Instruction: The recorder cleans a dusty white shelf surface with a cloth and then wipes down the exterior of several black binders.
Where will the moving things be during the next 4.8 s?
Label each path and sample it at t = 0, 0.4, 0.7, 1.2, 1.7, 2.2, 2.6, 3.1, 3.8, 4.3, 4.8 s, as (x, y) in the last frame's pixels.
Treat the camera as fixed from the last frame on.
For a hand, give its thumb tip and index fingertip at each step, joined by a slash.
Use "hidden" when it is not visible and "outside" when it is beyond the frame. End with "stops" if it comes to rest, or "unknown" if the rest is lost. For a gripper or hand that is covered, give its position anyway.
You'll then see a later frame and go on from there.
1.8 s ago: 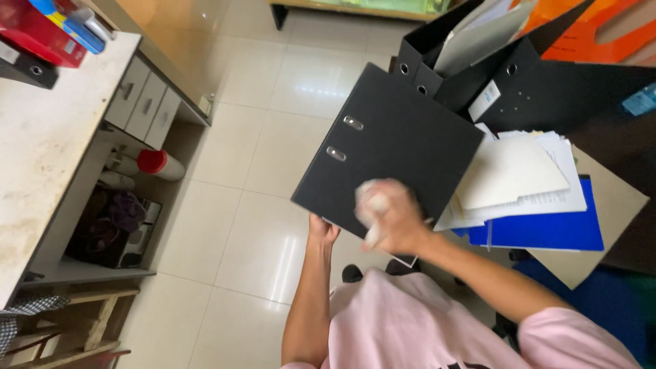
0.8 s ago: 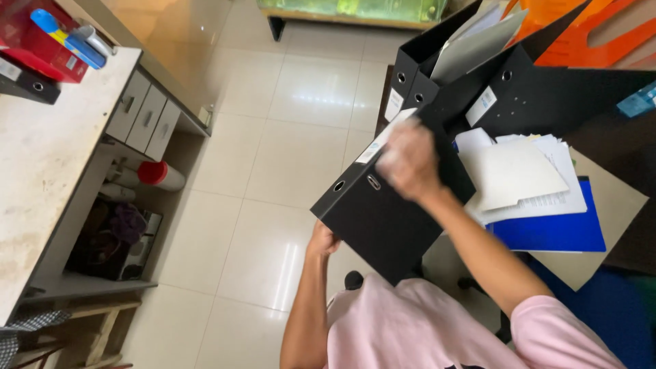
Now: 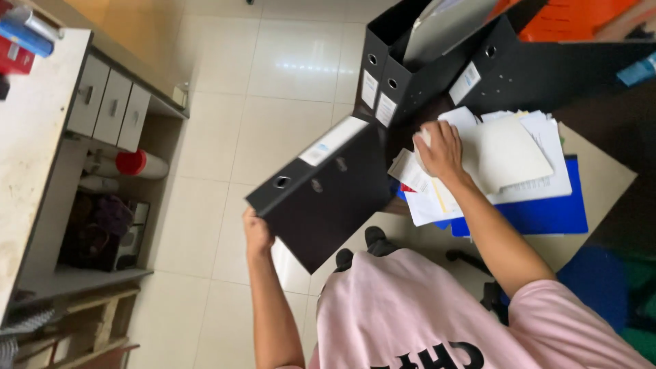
black lever-arch binder: (326, 192) (274, 189) (228, 213) outside outside outside outside outside outside outside outside
crumpled off-white cloth: (423, 147) (418, 158) (410, 157) stops
left hand: (258, 208)/(274, 200) (239, 227)/(231, 212) (226, 233)/(228, 200) (64, 207)/(63, 197) outside outside outside outside outside outside outside
right hand: (416, 138)/(422, 127) (382, 170)/(386, 144) (283, 199)/(250, 155) (129, 229)/(90, 188) outside outside outside outside outside outside outside

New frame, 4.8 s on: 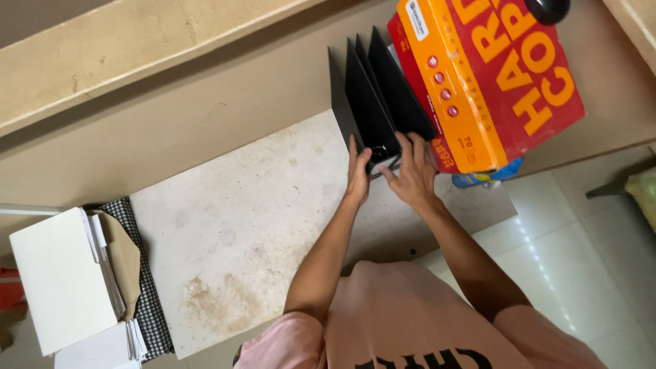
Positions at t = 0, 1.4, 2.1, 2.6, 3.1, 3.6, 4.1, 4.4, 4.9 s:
black lever-arch binder: (361, 115) (426, 201) hidden hidden hidden hidden hidden hidden hidden
left hand: (368, 149)/(352, 137) outside outside outside outside outside outside outside outside
right hand: (383, 170)/(399, 134) outside outside outside outside outside outside outside outside

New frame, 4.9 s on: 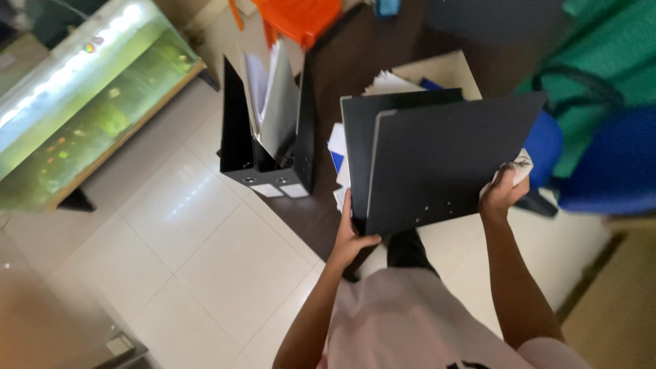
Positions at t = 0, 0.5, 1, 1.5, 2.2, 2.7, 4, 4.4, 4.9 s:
crumpled off-white cloth: (516, 168) (443, 115) (394, 159) (436, 105) (402, 104) (380, 138) (422, 130) (386, 157) (422, 103)
black lever-arch binder: (436, 164) (386, 159) (393, 152) (389, 157) (392, 160) (394, 163) stops
left hand: (380, 235)/(349, 185) (372, 193)/(356, 198) (376, 194)/(351, 184) (376, 194)/(361, 195) (386, 200)/(382, 193) (379, 203)/(372, 195) (371, 192)/(371, 194) (372, 190)/(371, 189) (386, 191)/(384, 190)
right hand: (506, 167)/(505, 167) (430, 139)/(438, 113) (392, 201)/(377, 176) (426, 123)/(431, 103) (389, 122)/(393, 102) (377, 164)/(369, 145) (414, 155)/(410, 137) (384, 192)/(378, 169) (407, 118)/(417, 102)

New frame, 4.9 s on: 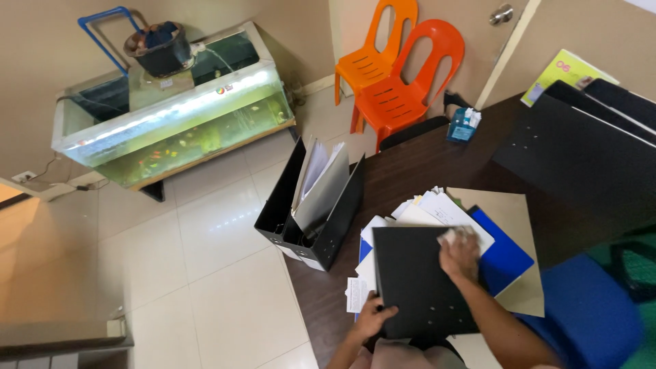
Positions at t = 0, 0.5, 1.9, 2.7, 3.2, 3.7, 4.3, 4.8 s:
crumpled off-white cloth: (457, 238) (452, 221) (388, 281) (396, 274) (505, 215) (420, 226) (472, 219) (479, 265)
black lever-arch binder: (422, 281) (449, 281) (420, 276) (418, 268) (429, 257) (431, 263) (428, 263) outside
left hand: (395, 307)/(395, 305) (406, 305)/(409, 289) (364, 281)/(370, 276) (371, 271)/(379, 273) (381, 278)/(384, 276) (380, 278)/(377, 272) (386, 293)/(381, 285) outside
right hand: (443, 242)/(458, 231) (444, 243)/(455, 224) (384, 302)/(387, 279) (397, 302)/(392, 287) (503, 218)/(517, 210) (423, 238)/(414, 225) (476, 219)/(474, 217) (433, 300)/(385, 268)

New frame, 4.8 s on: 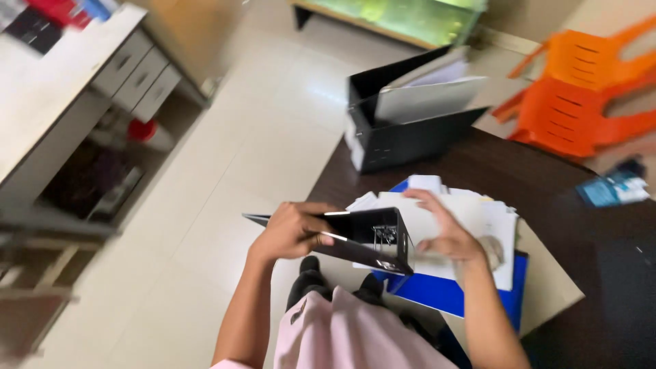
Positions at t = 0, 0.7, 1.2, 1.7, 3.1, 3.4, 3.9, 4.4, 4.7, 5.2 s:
black lever-arch binder: (354, 238) (74, 259) (14, 190) outside outside outside outside outside hidden hidden
left hand: (334, 243)/(326, 237) (116, 265)/(120, 253) (69, 211)/(73, 188) outside outside outside outside (47, 63)/(53, 55) (90, 109)/(106, 102) (187, 186)/(205, 182)
right hand: (425, 234)/(414, 188) (184, 256)/(147, 229) (113, 194)/(82, 181) outside/(6, 66) outside outside (14, 50)/(24, 44) (80, 45)/(95, 49) (134, 112)/(148, 119) (199, 254)/(210, 261)

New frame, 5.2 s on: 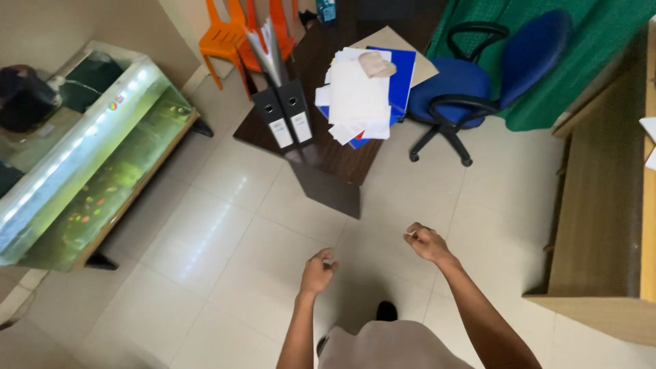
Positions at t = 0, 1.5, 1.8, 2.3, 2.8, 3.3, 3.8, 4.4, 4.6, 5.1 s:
crumpled off-white cloth: (376, 65) (372, 48) (368, 61) (411, 28) (438, 21) (418, 32) (358, 51) (348, 67) (360, 44) (345, 24)
black lever-arch binder: hidden outside outside outside outside outside (351, 68) (361, 71) (361, 76) (388, 71)
left hand: (336, 264)/(330, 250) (374, 93)/(366, 91) (365, 71)/(358, 69) outside outside outside (356, 81)/(359, 89) (375, 83)/(371, 83) (376, 83)/(372, 84) (382, 69)/(379, 72)
right hand: (405, 236)/(410, 233) (378, 65)/(373, 55) (375, 77)/(365, 63) (413, 31)/(411, 31) (442, 22)/(439, 23) (422, 34)/(418, 32) (370, 71)/(355, 56) (362, 82)/(348, 69) (357, 57)/(352, 46) (352, 36)/(343, 27)

